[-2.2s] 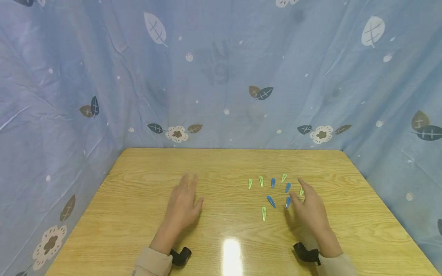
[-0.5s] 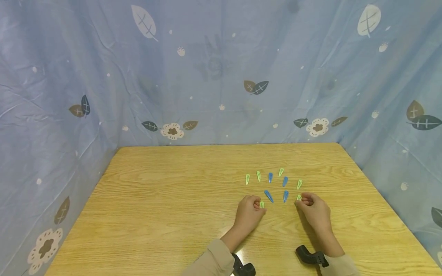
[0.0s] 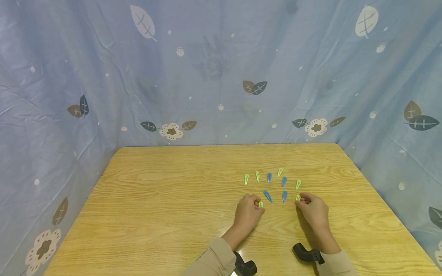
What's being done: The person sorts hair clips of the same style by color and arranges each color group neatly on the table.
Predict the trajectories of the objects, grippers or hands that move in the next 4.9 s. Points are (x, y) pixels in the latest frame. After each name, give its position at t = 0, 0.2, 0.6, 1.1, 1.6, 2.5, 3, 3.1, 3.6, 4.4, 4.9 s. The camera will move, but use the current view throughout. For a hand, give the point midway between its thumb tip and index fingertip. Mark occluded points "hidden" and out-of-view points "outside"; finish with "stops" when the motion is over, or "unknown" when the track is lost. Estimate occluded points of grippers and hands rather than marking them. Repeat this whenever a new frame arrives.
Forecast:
light green snap hair clip: (261, 206) (261, 205) (260, 204) (259, 204) (244, 197) (203, 181) stops
light green snap hair clip: (298, 199) (297, 199) (297, 199) (297, 199) (297, 199) (297, 199) (297, 198) (297, 199) (297, 199) (297, 197) (276, 189)
left hand: (264, 208) (263, 207) (262, 206) (262, 206) (247, 197) (204, 181) stops
right hand: (301, 202) (300, 202) (300, 202) (300, 201) (300, 201) (300, 200) (300, 201) (300, 201) (300, 201) (301, 198) (279, 188)

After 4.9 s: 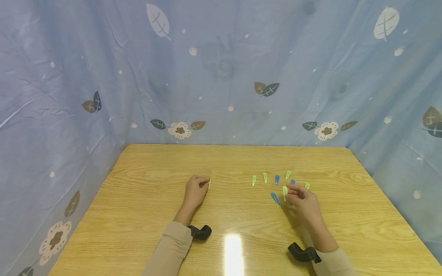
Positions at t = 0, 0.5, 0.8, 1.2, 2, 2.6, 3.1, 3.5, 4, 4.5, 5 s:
light green snap hair clip: (285, 192) (252, 186) (234, 184) (222, 184) (214, 181) stops
right hand: (288, 191) (254, 185) (236, 185) (224, 184) (215, 181) (215, 182) (216, 181) (220, 179) (236, 179) (262, 177) (290, 177)

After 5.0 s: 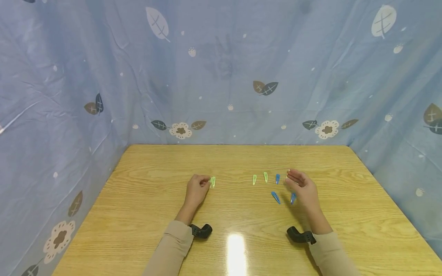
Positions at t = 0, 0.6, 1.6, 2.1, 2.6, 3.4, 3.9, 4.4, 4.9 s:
light green snap hair clip: (307, 186) (307, 186) (308, 183) (312, 183) (309, 182) (294, 180) (281, 182) (258, 184) (238, 182)
right hand: (291, 175) (314, 179) (312, 185) (314, 184) (313, 180) (298, 178) (284, 180) (260, 182) (240, 181)

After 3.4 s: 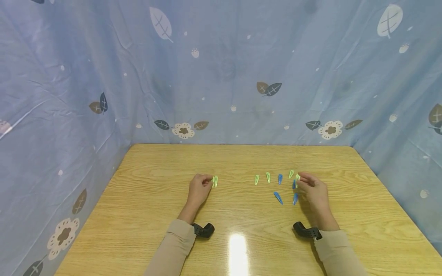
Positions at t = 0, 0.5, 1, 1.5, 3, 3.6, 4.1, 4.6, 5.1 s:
light green snap hair clip: (297, 180) (284, 182) (261, 184) (241, 182) (220, 180) stops
right hand: (301, 178) (286, 180) (262, 182) (242, 181) (221, 179) (222, 180) (222, 179) (222, 178) (237, 176)

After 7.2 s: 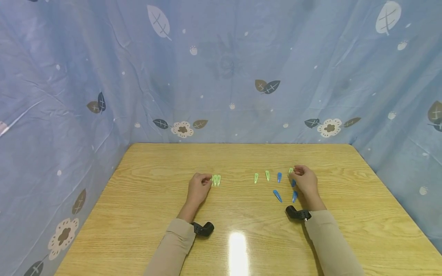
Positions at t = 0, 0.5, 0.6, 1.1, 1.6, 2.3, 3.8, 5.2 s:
light green snap hair clip: (291, 171) (291, 171) (291, 171) (293, 169) (295, 169) (297, 168) (247, 176) (224, 179)
right hand: (295, 171) (293, 171) (293, 171) (295, 170) (298, 169) (300, 167) (249, 175) (227, 179)

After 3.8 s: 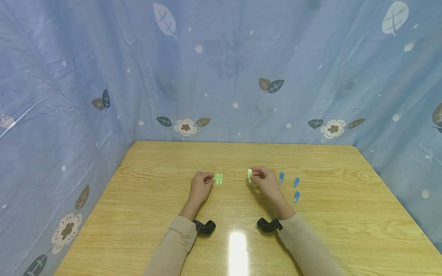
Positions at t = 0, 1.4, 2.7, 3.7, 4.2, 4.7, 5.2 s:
light green snap hair clip: (249, 175) (226, 178) stops
right hand: (252, 175) (229, 178) (228, 177) (256, 170) (272, 171) stops

